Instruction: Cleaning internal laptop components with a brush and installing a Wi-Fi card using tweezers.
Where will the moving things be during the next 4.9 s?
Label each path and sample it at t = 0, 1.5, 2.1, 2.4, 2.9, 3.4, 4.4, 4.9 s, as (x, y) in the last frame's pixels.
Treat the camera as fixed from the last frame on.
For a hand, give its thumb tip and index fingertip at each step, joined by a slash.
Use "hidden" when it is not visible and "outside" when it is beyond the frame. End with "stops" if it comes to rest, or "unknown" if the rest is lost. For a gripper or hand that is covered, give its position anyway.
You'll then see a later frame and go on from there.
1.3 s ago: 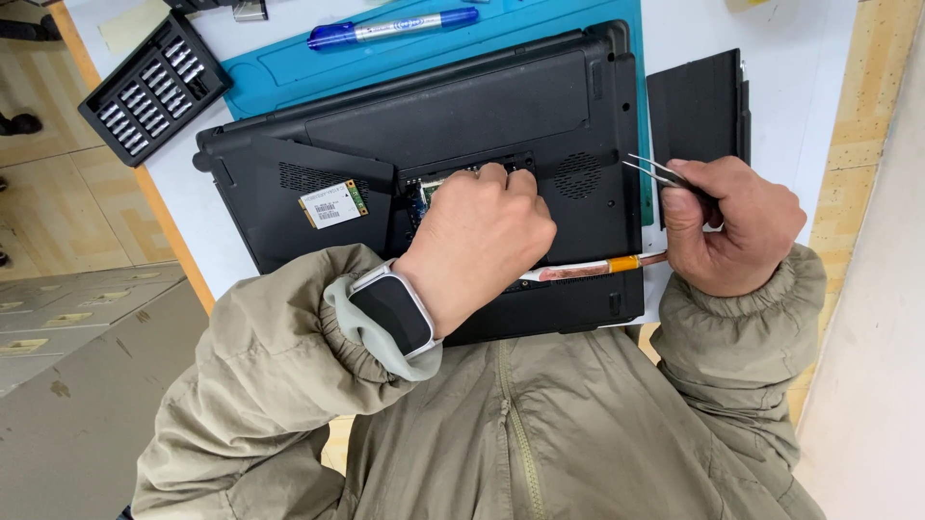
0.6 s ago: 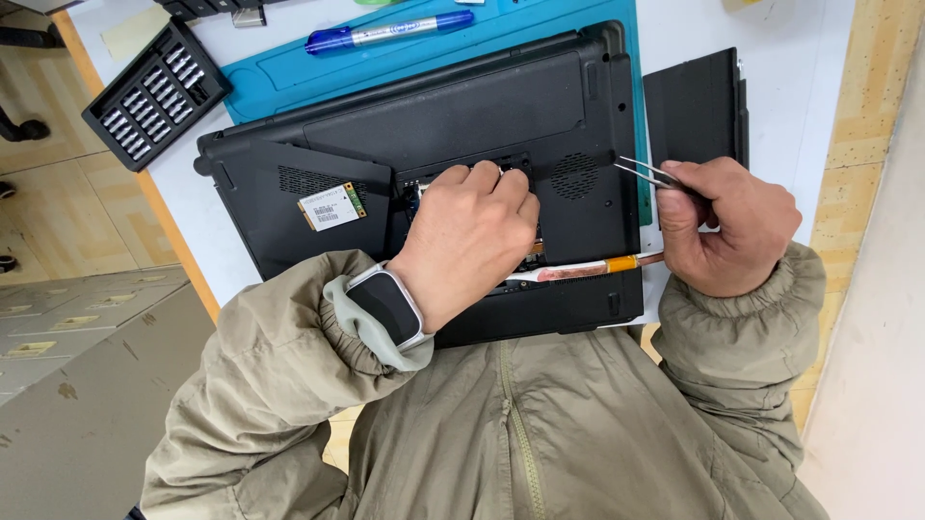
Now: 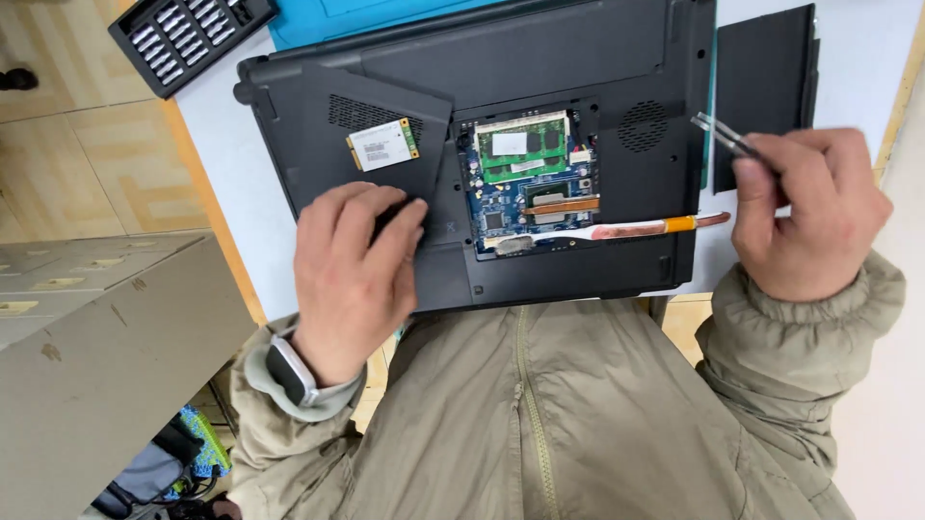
white toothbrush with orange band: (607, 231) (643, 254) (603, 235) (601, 221) (597, 226) (597, 229) (589, 245) (580, 241)
left hand: (408, 221)/(418, 204) (273, 254)/(277, 237) (276, 254)/(280, 237) (274, 254)/(281, 239) (273, 256)/(280, 240) (274, 259)/(279, 243) (281, 256)/(270, 234) (377, 168)/(358, 112)
right hand: (751, 148)/(755, 140) (642, 251)/(638, 232) (601, 223)/(609, 220) (611, 202)/(607, 206) (607, 218)/(606, 217) (615, 227)/(610, 222) (611, 246)/(601, 239) (587, 248)/(596, 246)

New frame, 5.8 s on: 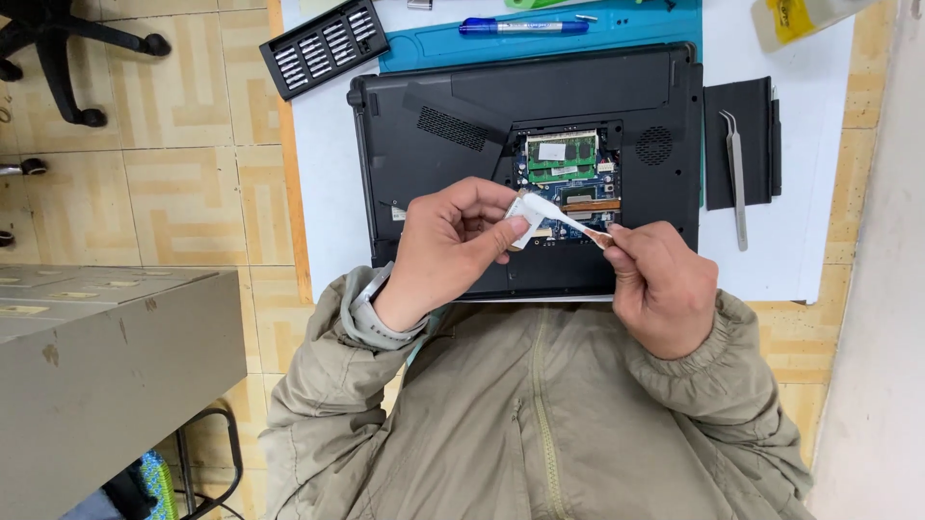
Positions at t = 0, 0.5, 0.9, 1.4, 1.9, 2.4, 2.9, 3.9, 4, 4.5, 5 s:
white toothbrush with orange band: (597, 237) (669, 217) (751, 174) (715, 172) stops
Wi-Fi card with white label: (522, 221) (494, 213) (488, 238) (489, 248) (533, 248) (542, 214) (536, 211) stops
left hand: (526, 223)/(525, 202) (496, 215)/(491, 200) (491, 239)/(485, 215) (482, 244)/(478, 226) (524, 241)/(528, 219) (493, 216)/(490, 192) (492, 236)/(516, 206) (494, 231)/(521, 205) (497, 221)/(522, 201) (499, 211)/(513, 194) (464, 176)/(491, 154)
right hand: (607, 247)/(610, 234) (691, 226)/(690, 222) (760, 201)/(768, 187) (677, 200)/(678, 195) (526, 256)/(527, 239) (531, 223)/(546, 211) (526, 227)/(538, 203) (525, 231)/(547, 188) (524, 231)/(546, 188) (530, 232)/(546, 190) (524, 229)/(538, 186)

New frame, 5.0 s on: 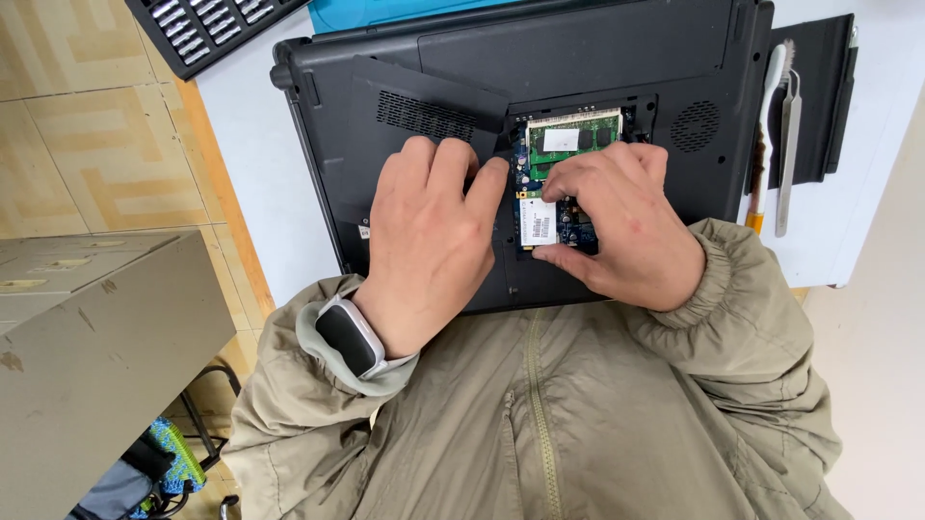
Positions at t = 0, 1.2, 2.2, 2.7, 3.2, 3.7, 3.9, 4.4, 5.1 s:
curved metal tweezers: (788, 153) (772, 146) (662, 207) (596, 206) (603, 199) (620, 201) (627, 209) (619, 208) (603, 211)
Wi-Fi card with white label: (538, 221) (471, 262) stops
left hand: (453, 197)/(489, 169) (470, 272)/(467, 263) stops
right hand: (532, 247)/(549, 196) (776, 154)/(783, 144) (672, 213)/(665, 196) (593, 214)/(599, 201) (605, 202)/(608, 195) (621, 202)/(624, 197) (626, 214)/(633, 202) (615, 211)/(626, 205) (601, 216)/(605, 210)

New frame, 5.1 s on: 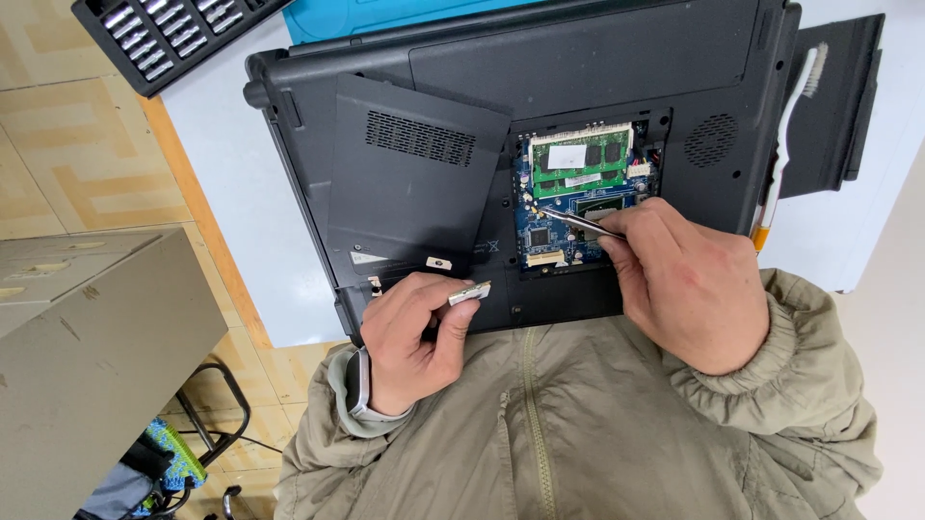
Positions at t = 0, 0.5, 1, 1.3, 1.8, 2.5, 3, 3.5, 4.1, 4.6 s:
curved metal tweezers: (610, 234) (635, 229) (635, 231) (608, 247) (606, 232) (622, 239) (613, 233) (612, 228) (621, 222) (622, 223)
Wi-Fi card with white label: (468, 293) (469, 292) (469, 293) (467, 294) (467, 296) (516, 275) (518, 275) (536, 251) (545, 241) (547, 239)
left hand: (469, 298)/(466, 287) (470, 299)/(464, 287) (469, 299)/(466, 287) (469, 300)/(466, 288) (467, 301)/(464, 289) (512, 292)/(509, 254) (513, 292)/(508, 253) (537, 274)/(516, 225) (553, 262)/(522, 215) (553, 262)/(523, 214)
right hand: (607, 237)/(611, 230) (626, 234)/(639, 223) (631, 231)/(642, 226) (601, 252)/(621, 247) (616, 230)/(634, 266) (630, 237)/(651, 267) (608, 231)/(638, 253) (613, 229)/(641, 254) (618, 229)/(629, 225) (621, 224)/(636, 227)

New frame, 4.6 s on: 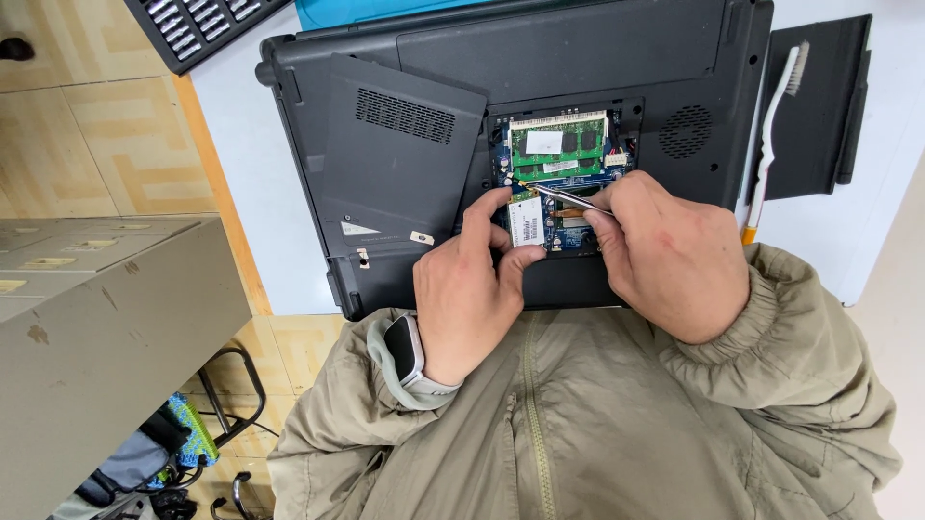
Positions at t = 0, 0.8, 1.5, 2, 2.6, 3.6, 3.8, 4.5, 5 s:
curved metal tweezers: (600, 209) (599, 208) (592, 205) (595, 206) (599, 209) (609, 209) (623, 209) (624, 202) (621, 198)
left hand: (532, 244)/(503, 195) (532, 245)/(527, 215) (509, 237)/(514, 197) (521, 244)/(511, 204) (519, 243)/(507, 205) (514, 232)/(510, 194) (516, 229)/(508, 196) (516, 231)/(509, 195) (514, 219)/(511, 193)
right hand: (599, 210)/(613, 214) (598, 211)/(611, 215) (602, 211)/(615, 210) (601, 212)/(612, 211) (600, 212)/(612, 211) (604, 209)/(617, 206) (610, 210)/(626, 203) (615, 205)/(628, 195) (613, 204)/(627, 193)

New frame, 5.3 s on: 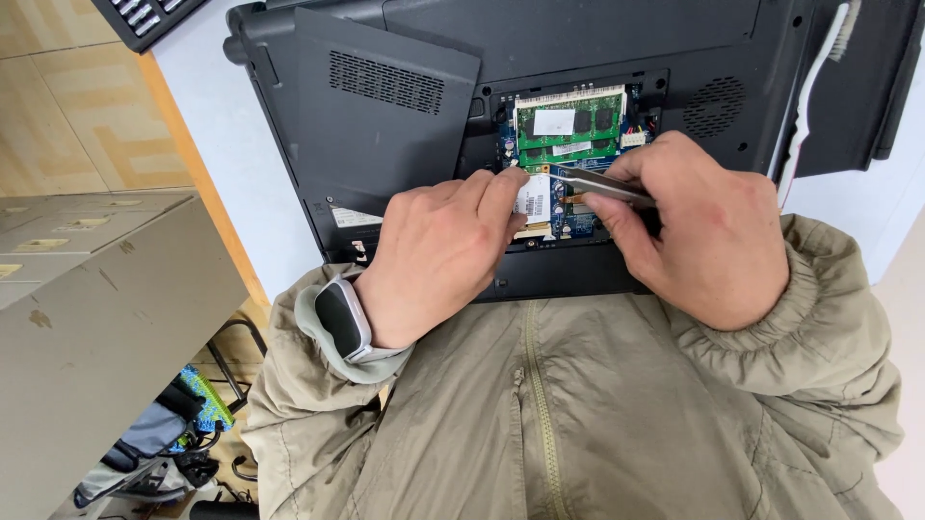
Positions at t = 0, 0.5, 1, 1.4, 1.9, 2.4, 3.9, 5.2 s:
curved metal tweezers: (630, 189) (633, 140) (861, 84) (797, 83) stops
left hand: (520, 209)/(517, 180) (486, 225)/(481, 205) (379, 242)/(376, 237) (459, 249)/(451, 232) (515, 250)/(512, 201) (484, 243)/(511, 214) (465, 244)/(490, 224) (481, 245)/(489, 225)
right hand: (597, 196)/(619, 177) (608, 166)/(619, 120) (858, 99)/(868, 91) (617, 180)/(624, 157) (515, 202)/(537, 155) (540, 173)/(546, 169) (544, 179)/(550, 184) (545, 172)/(554, 184)

